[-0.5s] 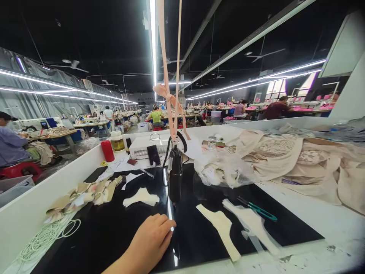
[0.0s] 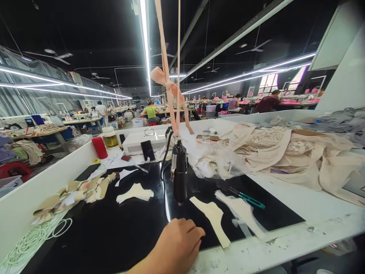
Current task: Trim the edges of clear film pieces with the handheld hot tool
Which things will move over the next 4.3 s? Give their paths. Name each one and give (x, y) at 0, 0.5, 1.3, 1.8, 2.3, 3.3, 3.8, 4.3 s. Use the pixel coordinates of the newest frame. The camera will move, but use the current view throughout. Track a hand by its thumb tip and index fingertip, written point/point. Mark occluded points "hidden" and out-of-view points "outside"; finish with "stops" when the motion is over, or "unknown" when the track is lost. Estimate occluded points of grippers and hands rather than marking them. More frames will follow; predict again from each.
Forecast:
clear film piece: hidden hidden hidden hidden (211, 197) (200, 241) (167, 247) (154, 246)
left hand: (196, 238)/(203, 237) (214, 243)/(214, 242) (210, 240)/(216, 241) (217, 252)/(218, 238) (222, 252)/(218, 236) (198, 228)/(192, 230) (164, 229)/(158, 234) (156, 225)/(150, 229)

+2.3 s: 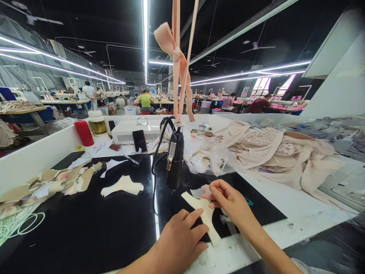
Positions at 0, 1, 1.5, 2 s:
clear film piece: (204, 193) (190, 239) (155, 244) (141, 243)
left hand: (209, 246)/(206, 230) (190, 228)/(182, 227) (153, 226)/(145, 231) (144, 221)/(137, 225)

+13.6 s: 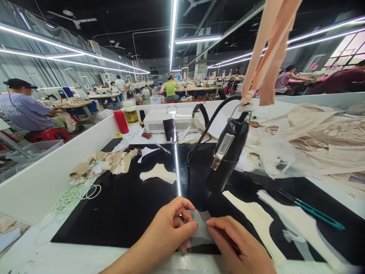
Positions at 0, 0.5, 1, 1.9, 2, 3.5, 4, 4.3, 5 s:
clear film piece: (200, 228) (195, 226) (194, 227) (196, 223) (196, 223) (207, 230) (213, 236) stops
black handheld hot cutting tool: (226, 156) (226, 156) (226, 156) (226, 156) (226, 156) (226, 156) (229, 152) (233, 162) (235, 169)
left hand: (199, 226)/(193, 214) (184, 224)/(184, 230) (183, 224)/(183, 230) (194, 226)/(197, 227) (193, 226)/(196, 226) (202, 240)/(200, 228) (209, 244)/(203, 233) stops

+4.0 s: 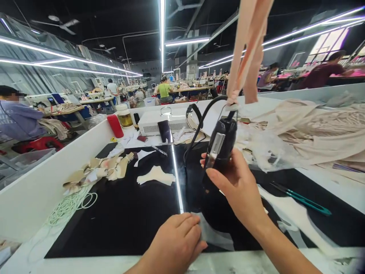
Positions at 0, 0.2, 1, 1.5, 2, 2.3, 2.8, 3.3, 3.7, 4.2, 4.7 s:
clear film piece: (212, 234) (214, 234) (213, 236) (211, 233) (209, 234) (209, 234) (212, 234) (211, 233) (210, 232) (221, 239) (224, 239)
black handheld hot cutting tool: (220, 151) (225, 160) (228, 167) (225, 166) (218, 168) (217, 167) (222, 165) (252, 182) (284, 195) (283, 198) (284, 199)
left hand: (209, 243)/(203, 232) (211, 243)/(203, 233) (211, 243)/(202, 232) (209, 245)/(201, 232) (210, 244)/(202, 231) (209, 245)/(202, 230) (208, 245)/(203, 230) (206, 242)/(203, 230) (206, 241)/(203, 229) (224, 246)/(222, 236) (225, 244)/(224, 238)
right hand: (204, 167)/(213, 148) (200, 168)/(212, 159) (203, 174)/(216, 164) (200, 173)/(213, 164) (196, 174)/(208, 163) (194, 174)/(205, 167) (197, 176)/(210, 170) (216, 190)/(229, 181) (236, 203)/(248, 186) (235, 204)/(250, 186) (238, 203)/(252, 185)

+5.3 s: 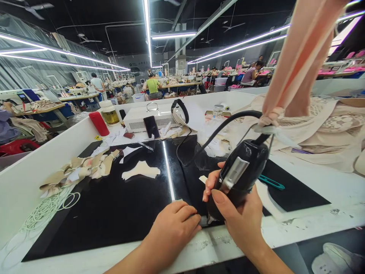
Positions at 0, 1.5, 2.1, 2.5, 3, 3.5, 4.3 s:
clear film piece: (202, 221) (197, 218) (199, 218) (198, 218) (198, 218) (200, 219) (170, 224)
black handheld hot cutting tool: (240, 177) (240, 172) (243, 169) (237, 171) (242, 176) (228, 164) (177, 173)
left hand: (204, 222)/(202, 220) (199, 225)/(201, 221) (197, 224)/(201, 222) (198, 225)/(201, 221) (197, 225)/(200, 221) (196, 228)/(199, 216) (155, 229)/(161, 220)
right hand: (209, 186)/(218, 172) (209, 180)/(220, 167) (211, 178)/(222, 165) (209, 178)/(220, 165) (213, 182)/(222, 167) (198, 181)/(209, 169) (154, 187)/(163, 177)

